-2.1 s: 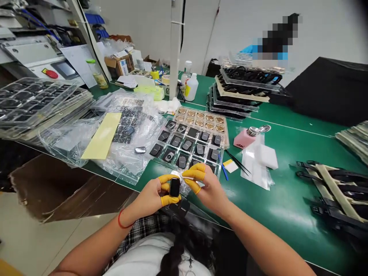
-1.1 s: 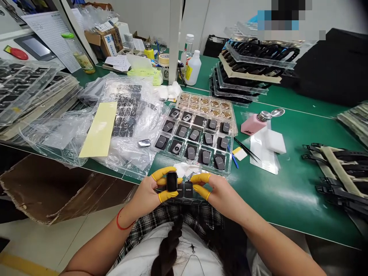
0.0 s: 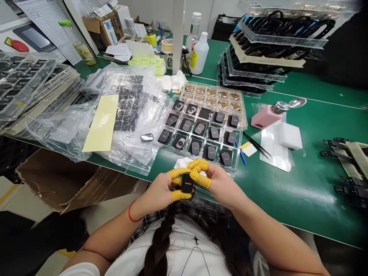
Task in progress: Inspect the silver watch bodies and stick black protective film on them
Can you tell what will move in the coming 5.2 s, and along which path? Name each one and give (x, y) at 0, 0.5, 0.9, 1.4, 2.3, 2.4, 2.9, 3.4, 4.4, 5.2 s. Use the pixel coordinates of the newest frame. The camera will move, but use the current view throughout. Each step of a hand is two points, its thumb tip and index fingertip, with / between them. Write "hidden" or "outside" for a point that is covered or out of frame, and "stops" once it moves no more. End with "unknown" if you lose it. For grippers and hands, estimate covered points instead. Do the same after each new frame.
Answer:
smartwatch body: (187, 184) (187, 183) (187, 184) (203, 110) (202, 113) stops
smartwatch body: (191, 110) (191, 110) (191, 110) (191, 110) (176, 173) (181, 177) (177, 183) (174, 182) (172, 167) (183, 182)
white wiping cloth: (183, 163) (183, 163) (183, 163) (183, 163) (183, 163) (183, 163) (185, 164) (172, 176) (187, 157) (187, 157)
clear sheet of black protective films: (202, 203) (202, 203) (204, 207) (189, 187) (192, 200) (195, 202) (198, 211) (197, 211) (183, 186) (201, 208)
left hand: (193, 196)/(192, 171) (193, 195)/(191, 170) (193, 193)/(195, 174) (181, 173)/(184, 163) (183, 184)/(181, 156) (187, 188)/(184, 157) (182, 194)/(183, 172) (186, 192)/(187, 177) (182, 175)/(175, 158) (190, 194)/(190, 172)
right hand: (188, 174)/(193, 179) (190, 172)/(192, 177) (181, 174)/(181, 175) (206, 104)/(203, 106) (183, 175)/(176, 174) (184, 172)/(179, 171) (197, 167)/(194, 161) (179, 185)/(176, 186) (189, 181)/(185, 180) (184, 171)/(187, 177)

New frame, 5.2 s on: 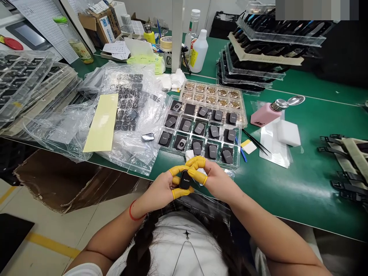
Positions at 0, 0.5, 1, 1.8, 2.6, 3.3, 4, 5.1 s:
smartwatch body: (185, 180) (184, 181) (185, 180) (184, 180) (184, 182) (188, 109) stops
smartwatch body: (177, 106) (177, 106) (177, 106) (177, 106) (177, 106) (177, 106) hidden (183, 184)
clear sheet of black protective films: (204, 205) (203, 206) (204, 205) (204, 204) (206, 210) (192, 187) (193, 189) (207, 210)
left hand: (193, 192)/(192, 170) (193, 192)/(191, 171) (192, 192)/(190, 170) (192, 190)/(191, 170) (194, 192)/(194, 175) (178, 171)/(183, 163) (174, 168)/(178, 154) (192, 195)/(188, 174)
right hand: (187, 170)/(190, 175) (186, 170)/(189, 176) (186, 171)/(189, 176) (186, 169)/(188, 175) (180, 171)/(181, 171) (187, 100)/(185, 104) (170, 146)/(164, 146) (192, 167)/(189, 166)

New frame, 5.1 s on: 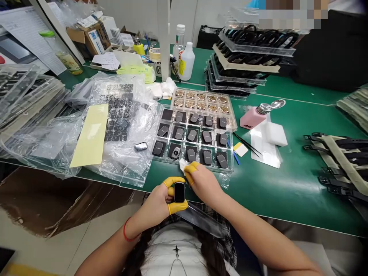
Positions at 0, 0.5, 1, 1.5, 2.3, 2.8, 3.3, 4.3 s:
smartwatch body: (179, 192) (177, 190) (155, 168) (152, 170) (162, 171) (181, 192) stops
white wiping cloth: (184, 165) (172, 188) (175, 160) stops
clear sheet of black protective films: (204, 220) (197, 224) (181, 189) (183, 189) (178, 192) (202, 218) (201, 217) (201, 226)
left hand: (187, 205)/(183, 182) (186, 203)/(185, 187) (165, 174)/(156, 157) (162, 176)/(153, 159) (175, 178)/(166, 163) (188, 205)/(186, 180) (188, 205)/(186, 181) (186, 209)/(189, 188)
right hand: (187, 174)/(184, 174) (177, 193)/(173, 193) (200, 181)/(196, 168) (209, 183)/(205, 182) (183, 193)/(179, 196) (180, 180)/(185, 187) (179, 182)/(184, 187) (173, 184)/(174, 186)

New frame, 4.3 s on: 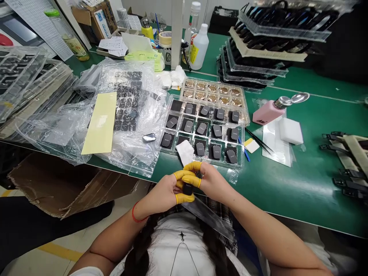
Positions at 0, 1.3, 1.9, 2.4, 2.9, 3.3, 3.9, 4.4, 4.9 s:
smartwatch body: (187, 187) (176, 105) stops
silver smartwatch body: (149, 137) (148, 138) (154, 137) (174, 154) (181, 159) (180, 159) (178, 161) (180, 162) (180, 165)
clear sheet of black protective films: (210, 219) (152, 180) (155, 199) (203, 210) (203, 210) (202, 211) (199, 210) (199, 213) (198, 214)
left hand: (195, 201)/(198, 182) (151, 143)/(148, 136) (154, 141)/(156, 146) (169, 155)/(180, 156) (180, 162)/(190, 161) (180, 165)/(187, 159) (182, 167)/(185, 162) (179, 168)/(186, 165) (181, 171)/(188, 166)

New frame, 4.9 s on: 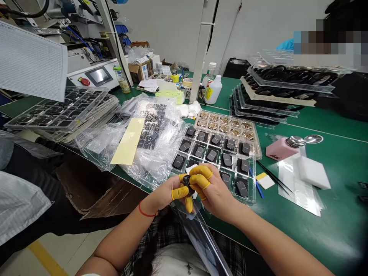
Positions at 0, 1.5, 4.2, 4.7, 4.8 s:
silver smartwatch body: (189, 184) (207, 201) (114, 150) (235, 255) (226, 228)
clear sheet of black protective films: (201, 238) hidden (185, 160) stops
yellow backing sheet: (128, 141) (128, 141) (126, 135) outside (272, 255)
left hand: (189, 190)/(196, 188) (206, 220)/(206, 190) (123, 155)/(117, 148) outside/(252, 250) (224, 249)/(236, 228)
right hand: (195, 183)/(190, 186) (222, 218)/(210, 214) unknown

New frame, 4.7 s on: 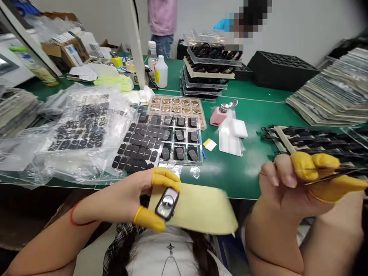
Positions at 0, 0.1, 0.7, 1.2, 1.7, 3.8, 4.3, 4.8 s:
silver smartwatch body: (167, 203) (172, 188) (177, 191) (173, 191) (173, 192) hidden hidden (169, 193)
yellow backing sheet: (194, 208) (202, 191) (190, 177) (189, 172) (188, 171) hidden hidden (179, 179)
black tweezers: (336, 175) (285, 172) (211, 166) (209, 163) (207, 159) hidden hidden (209, 162)
left hand: (163, 226)/(180, 193) (170, 204)/(181, 185) (176, 201)/(181, 183) (174, 200)/(178, 180) (173, 200)/(178, 180) outside outside (173, 210)/(176, 186)
right hand: (322, 162)/(293, 167) (277, 173)/(262, 172) (202, 170)/(200, 171) (199, 170)/(199, 171) (198, 167)/(200, 171) unknown

